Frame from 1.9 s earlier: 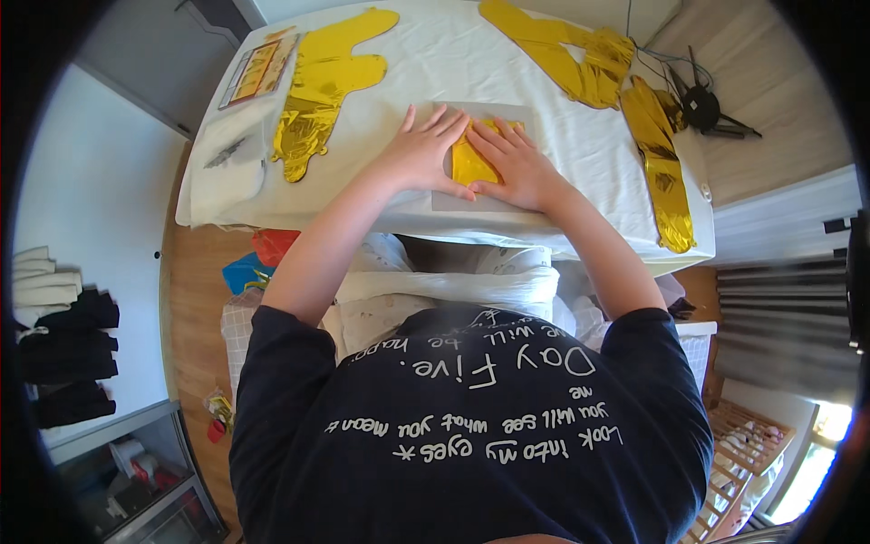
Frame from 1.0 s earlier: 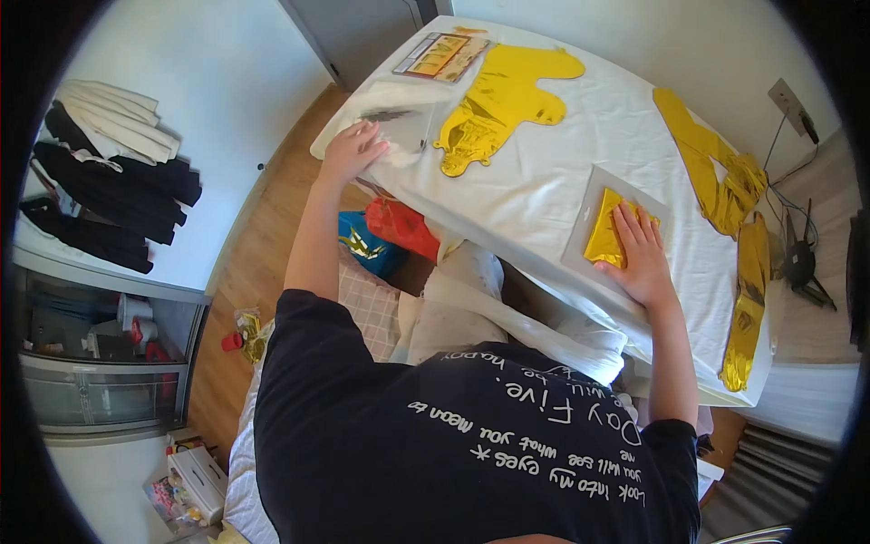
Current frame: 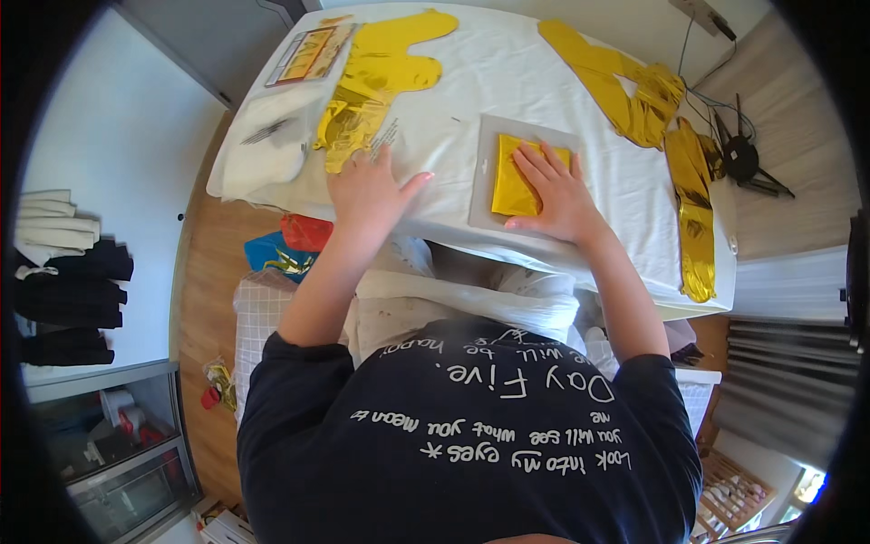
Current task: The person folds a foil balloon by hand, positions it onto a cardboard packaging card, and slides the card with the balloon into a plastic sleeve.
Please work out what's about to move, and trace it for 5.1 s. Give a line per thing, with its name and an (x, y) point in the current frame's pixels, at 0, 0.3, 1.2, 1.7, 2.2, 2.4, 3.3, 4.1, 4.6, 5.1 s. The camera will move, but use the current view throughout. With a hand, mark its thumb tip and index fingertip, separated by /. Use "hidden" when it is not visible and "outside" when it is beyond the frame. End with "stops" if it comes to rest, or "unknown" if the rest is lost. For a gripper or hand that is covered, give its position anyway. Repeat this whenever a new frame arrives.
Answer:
clear plastic sleeve: (411, 155) (415, 159) (427, 165) (418, 170) (418, 173) (420, 173) (416, 171) (416, 167) (410, 177) (420, 171)
left hand: (423, 178)/(385, 150) (429, 194)/(421, 149) (462, 197)/(429, 145) (464, 224)/(431, 157) (474, 221)/(436, 157) (468, 214)/(436, 158) (450, 180)/(438, 153) (449, 173)/(441, 147) (441, 182)/(438, 161) (464, 182)/(444, 145)

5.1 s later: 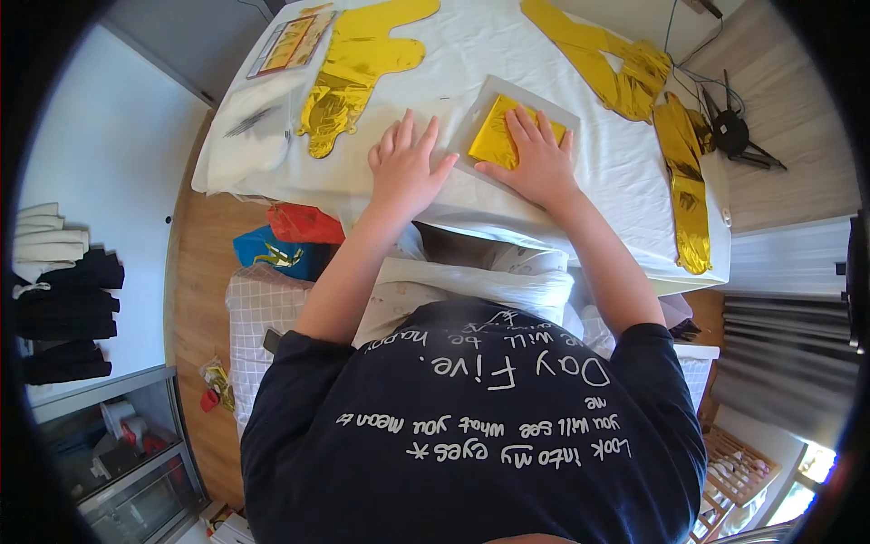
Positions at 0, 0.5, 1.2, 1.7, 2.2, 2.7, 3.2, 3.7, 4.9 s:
folded gold foil balloon: (517, 139) (522, 153) hidden hidden (513, 164) (503, 162) (496, 157) (481, 162) (455, 163)
grey cardboard packaging card: (514, 140) (516, 152) hidden hidden (509, 162) (499, 161) (492, 159) (476, 163) (454, 163)
clear plastic sleeve: (406, 150) (423, 146) (425, 150) (429, 152) (427, 151) (429, 151) (419, 151) (427, 156) (446, 162)
left hand: (452, 159)/(430, 123) (461, 151)/(438, 113) (455, 143)/(448, 120) (465, 149)/(447, 117) (463, 154)/(460, 125) (461, 153)/(459, 127) (462, 176)/(455, 128) (460, 182)/(450, 134) (473, 181)/(470, 123)
right hand: (480, 168)/(515, 110) (492, 188)/(514, 123) unknown

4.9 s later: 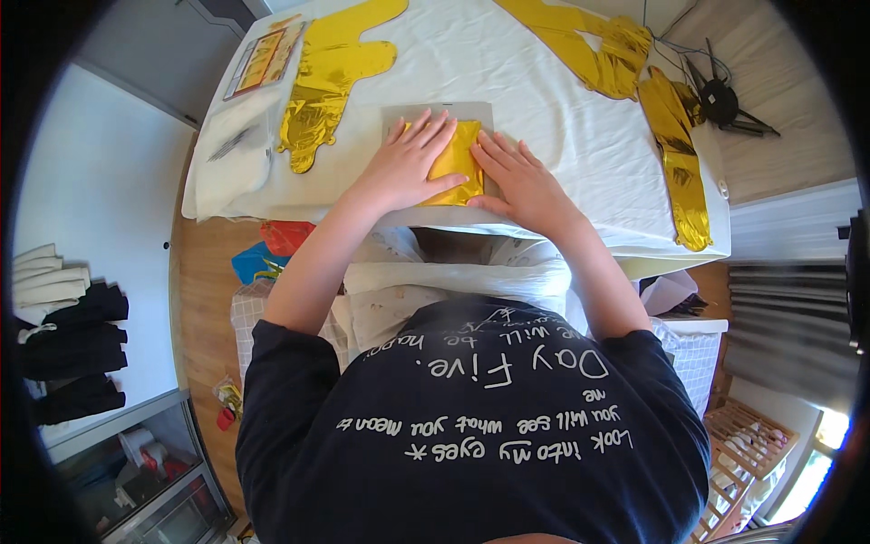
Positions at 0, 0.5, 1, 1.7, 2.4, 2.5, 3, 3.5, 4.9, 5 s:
folded gold foil balloon: (439, 162) (416, 164) (430, 175) (435, 208) (463, 228) (463, 226) (468, 220) (468, 219) (474, 210) (473, 209)
grey cardboard packaging card: (438, 162) (414, 164) (427, 176) (436, 206) (465, 227) (464, 226) (469, 219) (469, 216) (475, 209) (474, 209)
clear plastic sleeve: (430, 162) (414, 164) (427, 175) (433, 199) (465, 225) (464, 224) (469, 216) (469, 215) stops
left hand: (459, 179)/(451, 120) (456, 172)/(446, 119) (466, 188)/(466, 131) (404, 271)/(411, 260) (440, 275)/(440, 260) (444, 279)/(444, 263) (419, 265)/(424, 261) (423, 269)/(429, 266) (432, 264)/(437, 266) (429, 262)/(436, 266)
right hand: (472, 201)/(478, 144) (452, 193)/(457, 139) (483, 204)/(479, 165) (473, 261)/(461, 256) (512, 278)/(510, 255) (514, 275)/(510, 255) (521, 272)/(518, 247) (526, 265)/(518, 258) (519, 258)/(514, 247) (515, 254)/(510, 246)

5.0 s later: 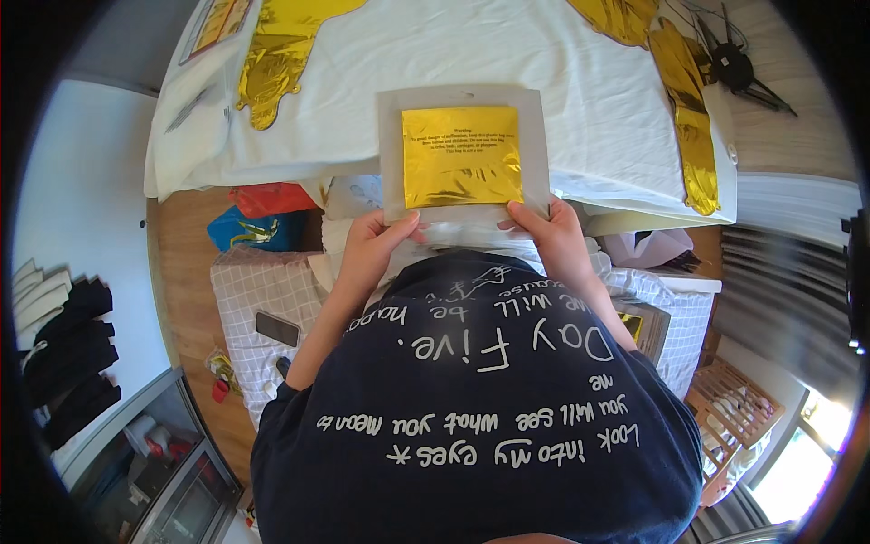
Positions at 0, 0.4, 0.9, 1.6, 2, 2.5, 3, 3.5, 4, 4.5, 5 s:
folded gold foil balloon: (462, 156) (465, 156) (465, 155) (505, 111) (505, 104) stops
grey cardboard packaging card: (464, 156) (466, 156) (466, 155) (506, 113) (506, 107) (509, 105) stops
clear plastic sleeve: (464, 158) (466, 156) (466, 157) (507, 116) stops
left hand: (414, 218)/(422, 222) (408, 209)/(419, 214) (423, 218)/(425, 210) (425, 179)/(409, 172) (508, 161)/(522, 116) (516, 151)/(520, 109) (531, 114)/(525, 68) (527, 121)/(520, 69) (535, 141)/(525, 68) (535, 160)/(528, 68) (541, 140)/(528, 67)
right hand: (512, 208)/(505, 197) (509, 211)/(503, 205) (510, 214)/(504, 202) (558, 185)/(596, 146) (531, 197)/(539, 168) (511, 199)/(532, 150) (511, 197)/(528, 148) (553, 187)/(563, 157) (723, 118)/(723, 115) (729, 119)/(726, 116) (597, 186)/(607, 180)

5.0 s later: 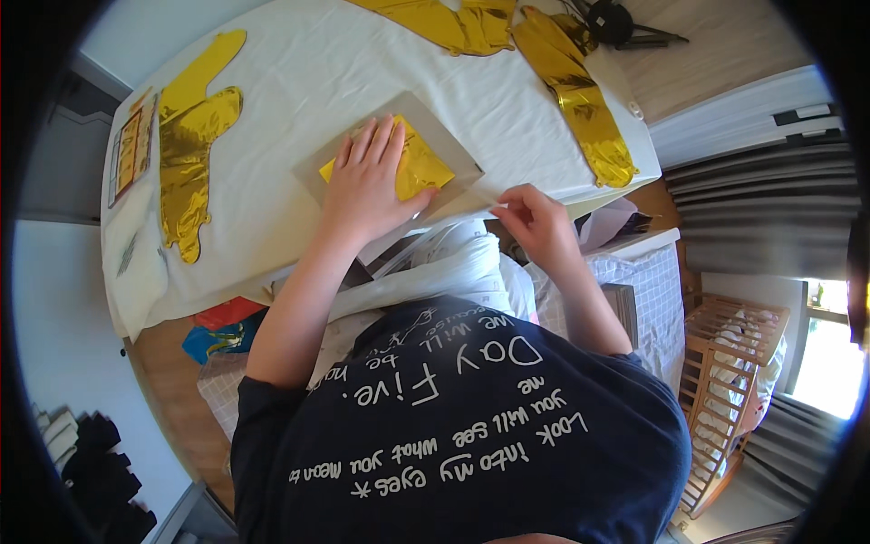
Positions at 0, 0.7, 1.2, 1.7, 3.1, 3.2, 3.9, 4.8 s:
right hand: (496, 211)/(504, 200) (480, 203)/(488, 200) (480, 195)/(487, 183) (486, 196)/(482, 170) (472, 180)/(465, 165) (474, 182)/(466, 167) (463, 177)/(457, 161) (470, 197)/(458, 175)

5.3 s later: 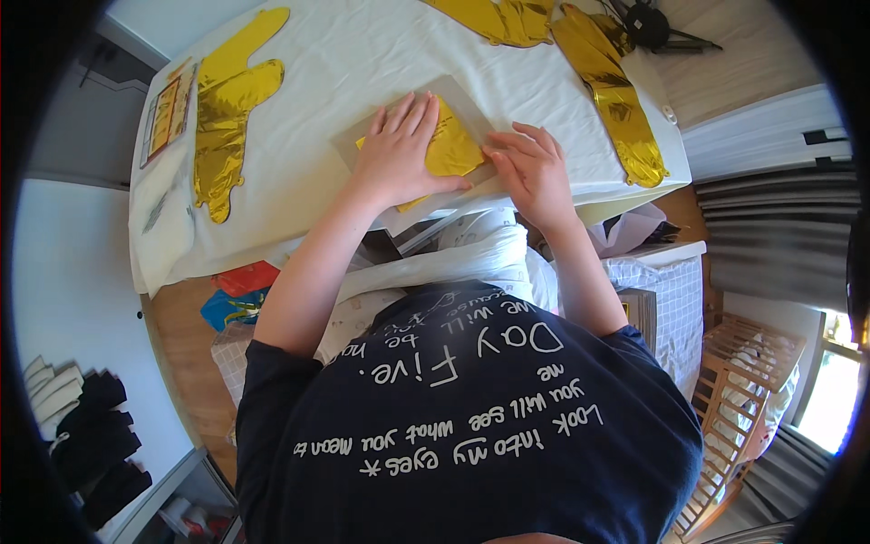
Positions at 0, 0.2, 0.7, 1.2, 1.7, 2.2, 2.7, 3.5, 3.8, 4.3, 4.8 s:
left hand: (464, 185)/(429, 96) (447, 154)/(413, 84) (365, 490)/(380, 458) (393, 473)/(396, 506) (418, 149)/(393, 111) (420, 160)/(395, 117) (228, 410)/(156, 343) (246, 476)/(206, 478) (310, 330)/(304, 308) (394, 238)/(412, 238) (384, 254)/(398, 247)
right hand: (499, 158)/(492, 149) (490, 150)/(485, 143) (621, 357)/(622, 334) (556, 257)/(541, 212) (419, 132)/(408, 101) (417, 138)/(411, 102) (418, 136)/(419, 97) (426, 104)/(418, 75) (455, 130)/(447, 116) (553, 382)/(628, 298) (654, 236)/(718, 138)

